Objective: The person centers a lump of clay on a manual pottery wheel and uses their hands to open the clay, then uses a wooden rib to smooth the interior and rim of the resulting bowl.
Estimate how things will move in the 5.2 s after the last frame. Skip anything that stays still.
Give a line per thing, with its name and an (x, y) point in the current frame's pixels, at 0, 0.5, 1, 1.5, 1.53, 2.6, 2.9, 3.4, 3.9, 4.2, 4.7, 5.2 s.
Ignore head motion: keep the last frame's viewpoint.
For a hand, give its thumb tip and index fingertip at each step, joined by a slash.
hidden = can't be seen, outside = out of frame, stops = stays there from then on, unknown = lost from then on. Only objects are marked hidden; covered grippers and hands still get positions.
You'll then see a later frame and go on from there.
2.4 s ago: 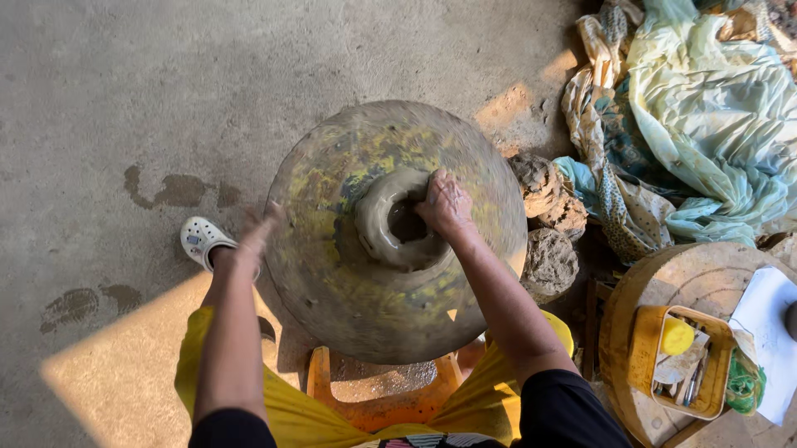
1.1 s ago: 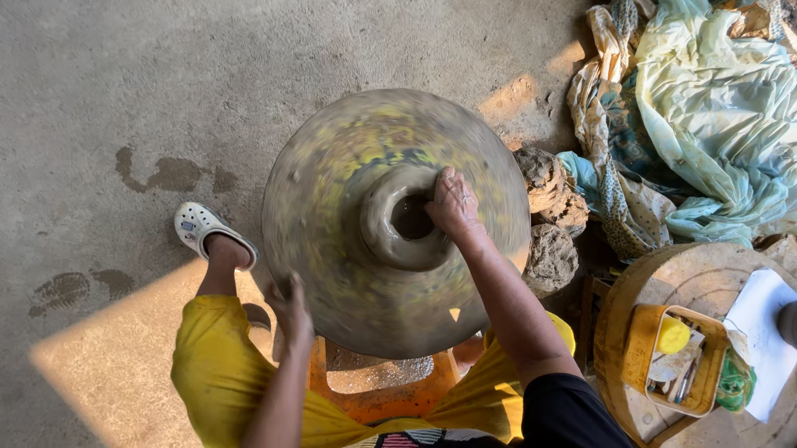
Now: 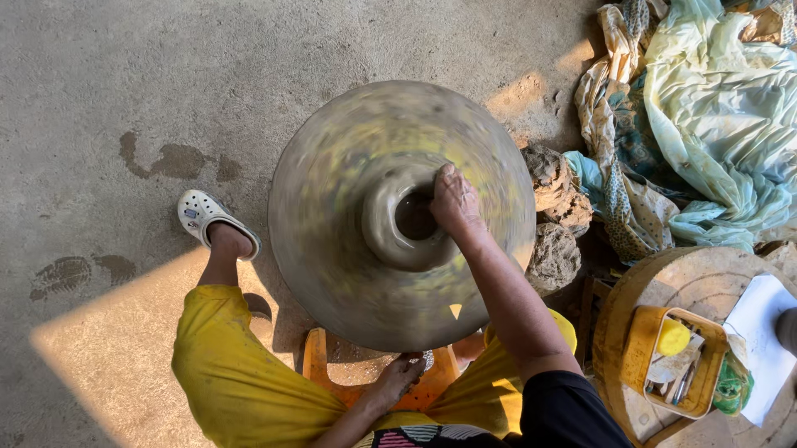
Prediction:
left hand: (405, 335)/(402, 332) (401, 334)/(399, 334) (384, 308)/(388, 299) (319, 285)/(295, 288) (333, 297)/(309, 300) (427, 376)/(424, 367) (406, 334)/(403, 320) (288, 254)/(269, 250) (428, 373)/(422, 370) (350, 245)/(339, 244) (354, 322)/(352, 318) (409, 350)/(410, 345)

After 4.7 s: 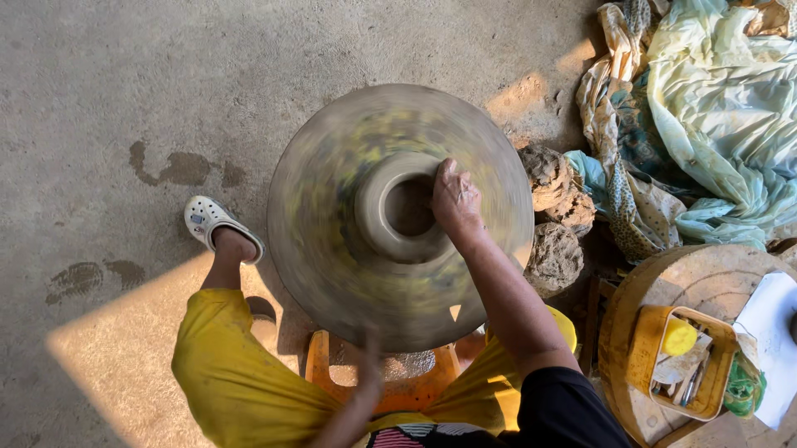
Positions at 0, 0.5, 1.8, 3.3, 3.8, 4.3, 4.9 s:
wet clay bowl: (405, 208) (403, 209) (412, 220) (447, 224) stops
left hand: (360, 315)/(358, 311) (410, 343)/(413, 338) (424, 372)/(418, 362) (394, 379)/(383, 356) (378, 380)/(373, 360) (372, 386)/(371, 365) (374, 376)/(371, 354)
right hand: (430, 198)/(453, 164) (430, 195)/(447, 169) (424, 215)/(450, 163) (501, 227)/(493, 216) (534, 273)/(531, 263) (469, 371)/(465, 369) (461, 426)/(483, 409)

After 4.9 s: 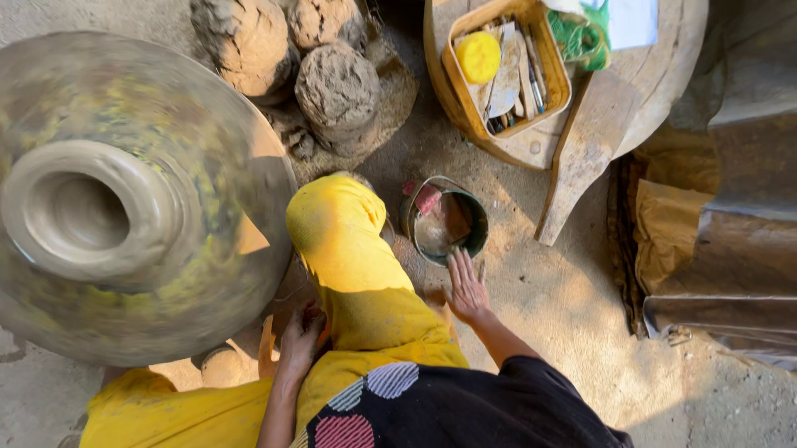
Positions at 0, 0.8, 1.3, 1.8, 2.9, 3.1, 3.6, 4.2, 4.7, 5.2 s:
red cloth strip: (423, 197) (423, 197) (423, 197) (423, 197) (457, 164) (462, 196) (441, 213) (454, 216) (457, 213) (449, 201)
left hand: (320, 316)/(312, 300) (314, 318)/(303, 302) (313, 318)/(303, 302) (312, 316)/(301, 300) (226, 315)/(213, 289) (216, 318)/(200, 290) (215, 332)/(202, 305) (201, 343)/(184, 315) (201, 341)/(184, 315) (321, 286)/(305, 233)
right hand: (442, 280)/(451, 251) (433, 174)/(437, 172) (457, 176)/(459, 196) (436, 243)/(431, 240) (450, 174)/(451, 164) (462, 195)/(469, 194) (430, 223)/(422, 220) (422, 221)/(425, 215) (422, 215)/(425, 211) (455, 199)/(454, 195)

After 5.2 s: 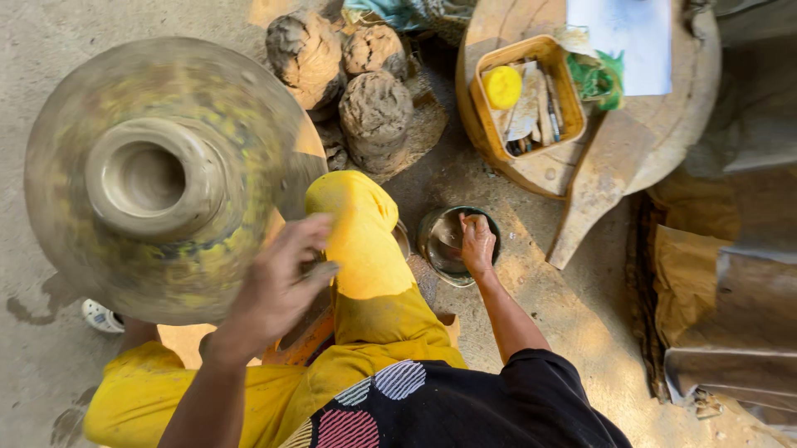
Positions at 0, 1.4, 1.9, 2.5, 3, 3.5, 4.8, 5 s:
round pottery wheel: (174, 255) (174, 255) (174, 255) (263, 236) (221, 250) (221, 250) (269, 237) (259, 237)
wet clay bowl: (152, 178) (152, 178) (152, 178) (152, 178) (152, 178) (152, 178) (189, 181) (182, 179)
red cloth strip: (463, 224) (548, 219) (501, 51) (185, 59) outside (191, 137) (217, 172) (210, 169)
left hand: (336, 270)/(327, 221) (605, 185)/(604, 180) (453, 114)/(440, 65) (177, 295)/(181, 293) (139, 303)/(120, 299) (144, 214)/(78, 213) (191, 279)/(191, 291) (210, 293)/(205, 302)
right hand: (469, 223)/(468, 220) (465, 260)/(465, 252) (490, 74)/(478, 39) outside outside (211, 75)/(196, 54) (230, 151)/(231, 121) (226, 149)/(227, 118)

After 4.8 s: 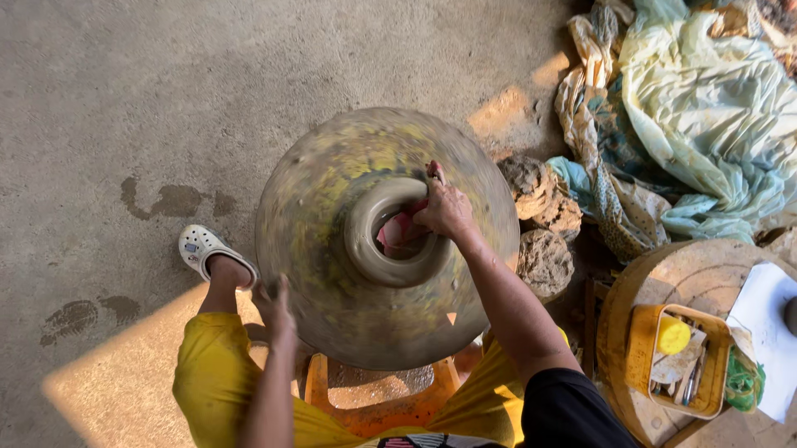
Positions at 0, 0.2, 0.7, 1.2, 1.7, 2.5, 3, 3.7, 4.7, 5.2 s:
red cloth strip: (401, 228) (398, 222) (405, 223) (401, 226) (404, 223) (403, 219) stops
left hand: (284, 276)/(262, 279) (289, 300)/(267, 299) (292, 270)/(276, 267) (400, 347)/(400, 346) (274, 202)/(242, 194) (428, 379)/(421, 367) (431, 395)/(426, 384) (406, 379)/(404, 365) (272, 245)/(258, 237) (427, 388)/(419, 372)

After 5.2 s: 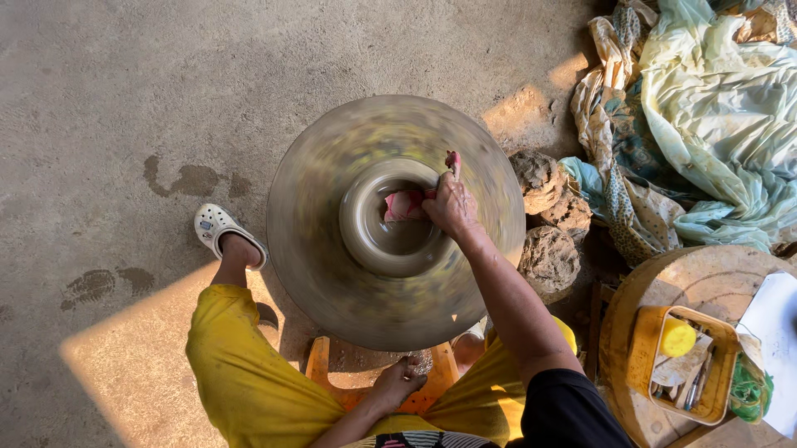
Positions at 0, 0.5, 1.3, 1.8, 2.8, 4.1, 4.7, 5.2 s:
red cloth strip: (407, 205) (411, 200) (410, 200) (410, 195) (411, 194) (413, 193) stops
left hand: (424, 379)/(417, 363) (421, 383)/(414, 366) (364, 295)/(363, 288) (333, 309)/(308, 315) (258, 223)/(227, 222) (289, 194)/(273, 187) (425, 374)/(423, 365) (420, 372)/(414, 361)
right hand: (428, 200)/(443, 188) (432, 196)/(449, 182) (430, 197)/(447, 177) (432, 193)/(447, 174) (434, 191)/(447, 174) (434, 190)/(449, 175) (439, 186)/(449, 169) (440, 183)/(452, 167)

